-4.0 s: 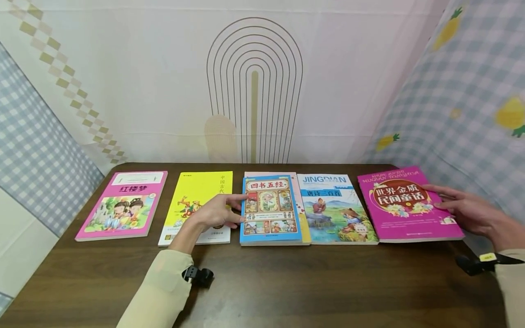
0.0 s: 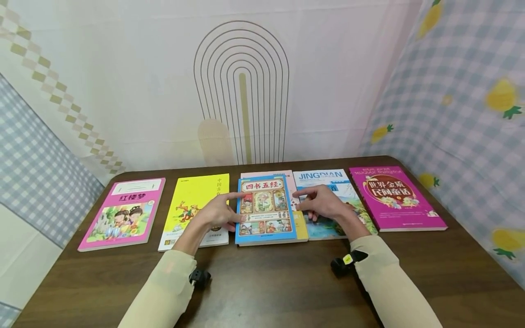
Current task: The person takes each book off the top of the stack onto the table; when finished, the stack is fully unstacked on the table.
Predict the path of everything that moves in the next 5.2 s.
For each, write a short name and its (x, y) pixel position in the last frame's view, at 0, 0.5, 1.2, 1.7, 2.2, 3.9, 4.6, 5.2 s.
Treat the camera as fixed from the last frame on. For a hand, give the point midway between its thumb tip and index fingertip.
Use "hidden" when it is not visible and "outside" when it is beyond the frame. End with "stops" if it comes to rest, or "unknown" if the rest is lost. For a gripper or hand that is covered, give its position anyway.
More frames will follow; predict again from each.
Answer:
blue-bordered illustrated book: (266, 208) (263, 210) (258, 209) (249, 207) (231, 208) hidden (94, 308) (93, 307)
left hand: (247, 207) (246, 208) (243, 205) (233, 201) (214, 202) unknown

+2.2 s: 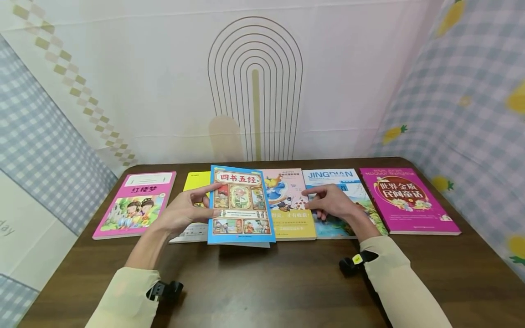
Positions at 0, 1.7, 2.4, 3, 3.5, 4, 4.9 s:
blue-bordered illustrated book: (240, 204) hidden (109, 293) (109, 292) (113, 277) stops

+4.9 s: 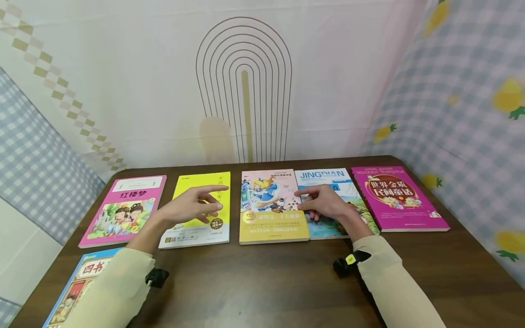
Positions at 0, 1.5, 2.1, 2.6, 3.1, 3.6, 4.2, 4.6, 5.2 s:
pink and yellow Alice book: (272, 205) (272, 205) (268, 205) (264, 205) (264, 204) (259, 203) (249, 200) (231, 203) (204, 229)
left hand: (227, 199) (255, 203) (248, 201) (244, 200) (243, 196) (241, 191) (225, 187) (207, 190) (172, 216)

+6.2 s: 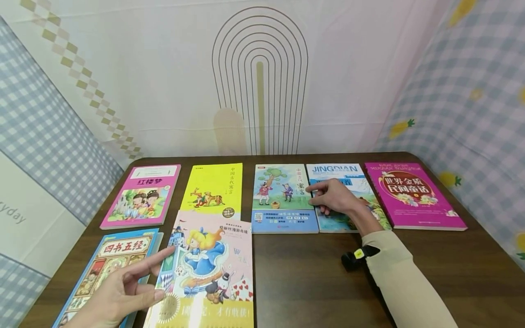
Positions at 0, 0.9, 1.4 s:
left hand: (170, 266) (172, 277) unknown

